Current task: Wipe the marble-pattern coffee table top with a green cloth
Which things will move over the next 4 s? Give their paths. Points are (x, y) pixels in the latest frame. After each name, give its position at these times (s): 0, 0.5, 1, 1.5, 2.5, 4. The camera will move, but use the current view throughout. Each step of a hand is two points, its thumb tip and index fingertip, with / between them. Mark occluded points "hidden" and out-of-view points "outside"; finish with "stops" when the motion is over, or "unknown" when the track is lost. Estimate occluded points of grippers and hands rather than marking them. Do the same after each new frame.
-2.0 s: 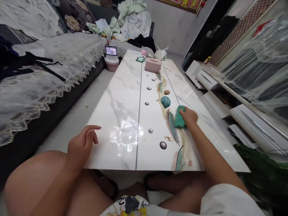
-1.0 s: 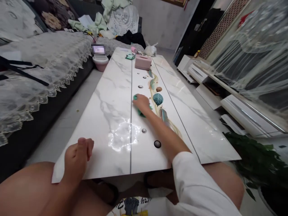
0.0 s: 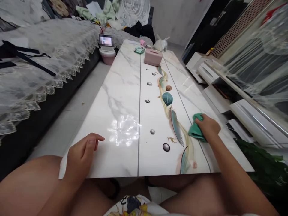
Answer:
green cloth: (197, 128) (156, 113) (104, 119) (202, 123) (141, 104) (160, 99)
left hand: (93, 137)/(100, 142) (102, 137)/(108, 142) (103, 136)/(107, 140) (109, 139)/(112, 142) (112, 146)/(116, 149) (119, 144)/(120, 148)
right hand: (194, 118)/(197, 116) (150, 103)/(151, 101) (96, 111)/(98, 108) (200, 112)/(201, 111) (141, 98)/(142, 94) (163, 93)/(164, 91)

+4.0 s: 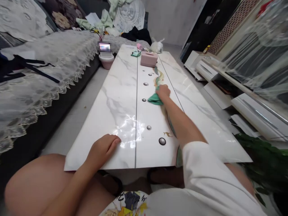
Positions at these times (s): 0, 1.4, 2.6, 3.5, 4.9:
green cloth: (156, 98) (110, 99) (80, 154) (78, 155) (75, 156)
left hand: (117, 139)/(119, 143) (126, 143)/(127, 145) (140, 166)/(139, 169) (142, 165)/(142, 164) (140, 165)/(139, 168)
right hand: (158, 92)/(159, 90) (100, 96)/(101, 93) (59, 175)/(65, 168) (55, 178)/(63, 165) (57, 179)/(62, 170)

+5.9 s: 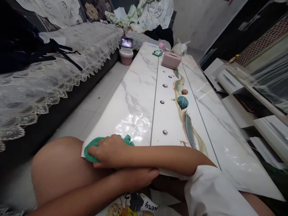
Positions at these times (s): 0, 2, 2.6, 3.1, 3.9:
green cloth: (103, 147) (142, 170) (153, 98) (166, 154) (172, 174)
right hand: (92, 163)/(95, 151) (135, 177)/(137, 166) (150, 93)/(151, 94) (156, 138)/(159, 138) (164, 163)/(168, 164)

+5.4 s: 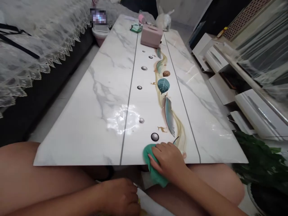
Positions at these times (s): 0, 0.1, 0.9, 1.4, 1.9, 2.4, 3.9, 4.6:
green cloth: (154, 164) (155, 165) (156, 164) (156, 163) (156, 164) (157, 165) (157, 166) (149, 149)
left hand: (136, 210)/(129, 209) (140, 201)/(133, 203) (129, 146)/(138, 137) (132, 152)/(137, 138) (127, 156)/(133, 142) (132, 150)/(137, 134) (142, 144)/(148, 130) (126, 144)/(122, 156)
right hand: (148, 150)/(154, 155) (152, 151)/(158, 158) (153, 151)/(158, 158) (153, 151)/(158, 158) (153, 151)/(159, 158) (154, 151)/(159, 158) (154, 150)/(159, 157) (141, 127)/(146, 131)

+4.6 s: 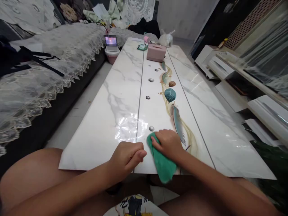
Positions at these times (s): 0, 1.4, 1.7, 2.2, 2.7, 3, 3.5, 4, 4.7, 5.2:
green cloth: (161, 158) (161, 95) (170, 152) (170, 138) (168, 116) (181, 170) (168, 96) (167, 96) (188, 170) (173, 109)
left hand: (144, 150)/(138, 162) (155, 183)/(155, 179) (154, 184)/(155, 181) (153, 182)/(155, 179) (153, 180)/(154, 178) (152, 180)/(154, 178) (152, 177)/(155, 178) (153, 174)/(156, 176) (154, 177)/(157, 177) (152, 175)/(156, 176)
right hand: (152, 135)/(157, 139) (158, 85)/(161, 88) (164, 137)/(169, 142) (163, 121)/(166, 125) (163, 107)/(167, 111) (178, 161)/(185, 167) (165, 89)/(167, 92) (159, 93)/(165, 89) (180, 175)/(187, 174) (168, 102)/(171, 98)

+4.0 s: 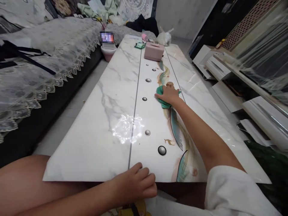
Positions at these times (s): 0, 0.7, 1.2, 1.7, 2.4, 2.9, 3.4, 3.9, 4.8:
green cloth: (164, 97) (184, 176) (170, 111) (182, 144) (181, 94) (207, 174) (185, 105) (195, 122) (198, 117)
left hand: (148, 181)/(151, 184) (149, 184)/(152, 184) (147, 181)/(151, 183) (146, 182)/(151, 184) (145, 186)/(152, 186) (145, 184)/(153, 184) (150, 183)/(154, 183) (146, 179)/(154, 182) (148, 181)/(154, 183)
right hand: (156, 94)/(162, 90) (176, 181)/(184, 180) (165, 104)/(168, 99) (171, 136)/(173, 133) (177, 85)/(179, 86) (203, 159)/(204, 160) (185, 95)/(186, 97) (192, 111)/(191, 114) (199, 106)/(198, 108)

